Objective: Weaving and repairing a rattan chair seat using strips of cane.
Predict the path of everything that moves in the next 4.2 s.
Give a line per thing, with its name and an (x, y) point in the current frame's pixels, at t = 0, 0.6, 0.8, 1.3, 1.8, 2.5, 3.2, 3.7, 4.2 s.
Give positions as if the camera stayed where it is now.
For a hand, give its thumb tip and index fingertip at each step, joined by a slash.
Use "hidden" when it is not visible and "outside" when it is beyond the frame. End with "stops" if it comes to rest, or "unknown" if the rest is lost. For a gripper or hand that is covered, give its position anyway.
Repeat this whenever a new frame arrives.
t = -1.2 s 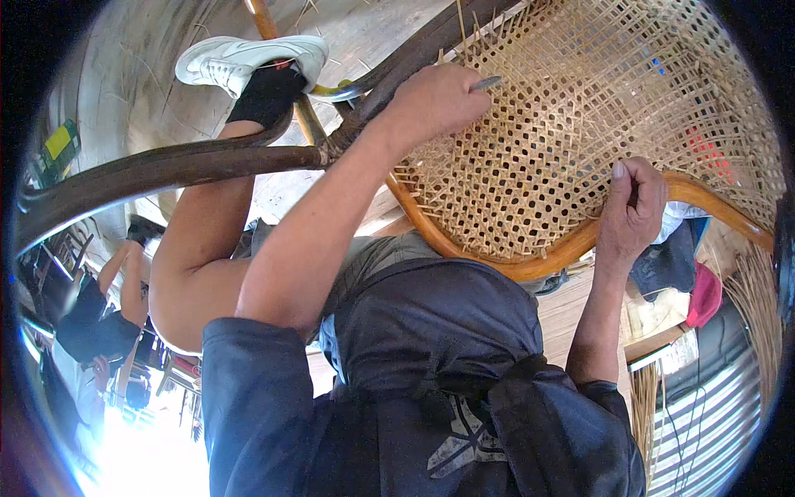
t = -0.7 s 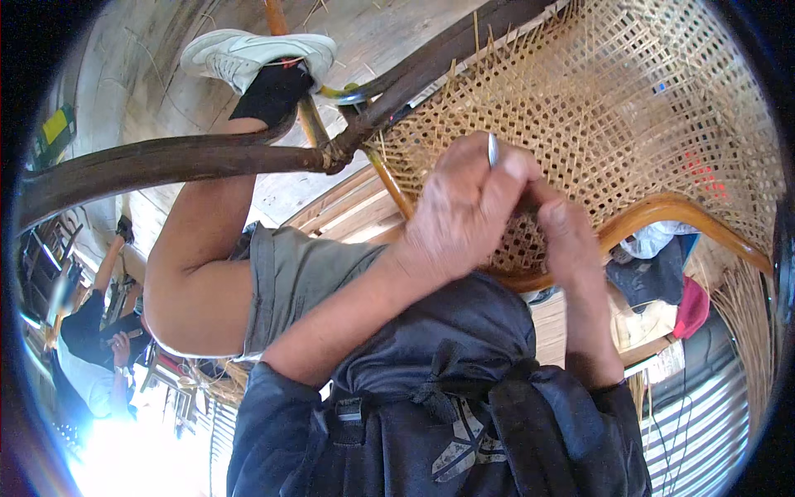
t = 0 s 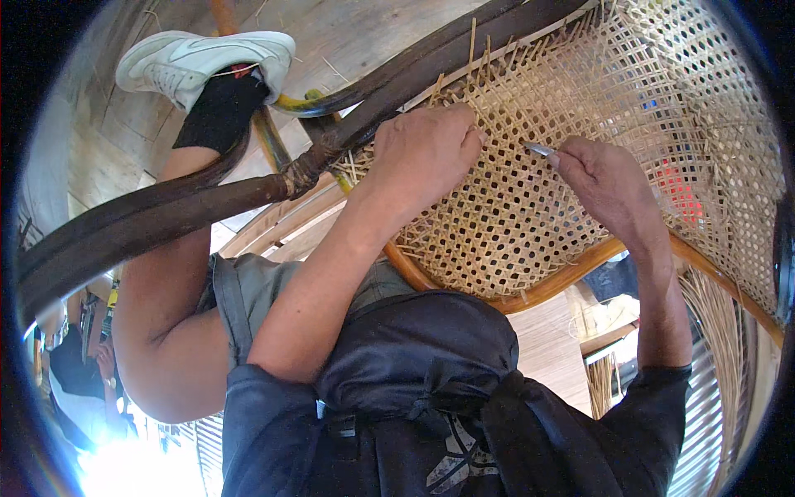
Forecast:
small metal weaving pick: (542, 150) (515, 197) (478, 246) hidden hidden hidden hidden (299, 86) hidden
cutting pliers with black loop handle: hidden hidden hidden (503, 260) (572, 323) (531, 225) (523, 216) (610, 280) (500, 276)
left hand: (477, 135)/(453, 136) (501, 202)/(485, 204) (505, 201)/(500, 207) (432, 190)/(419, 195) (459, 131)/(450, 106) (466, 140)/(458, 129) (464, 143)/(457, 133) (350, 56)/(355, 51) (419, 57)/(388, 54)
right hand: (558, 158)/(573, 169) (538, 231)/(535, 198) (498, 281)/(506, 249) (518, 268)/(521, 261) (558, 329)/(563, 320) (523, 202)/(522, 241) (504, 188)/(513, 230) (606, 293)/(580, 290) (495, 276)/(500, 274)

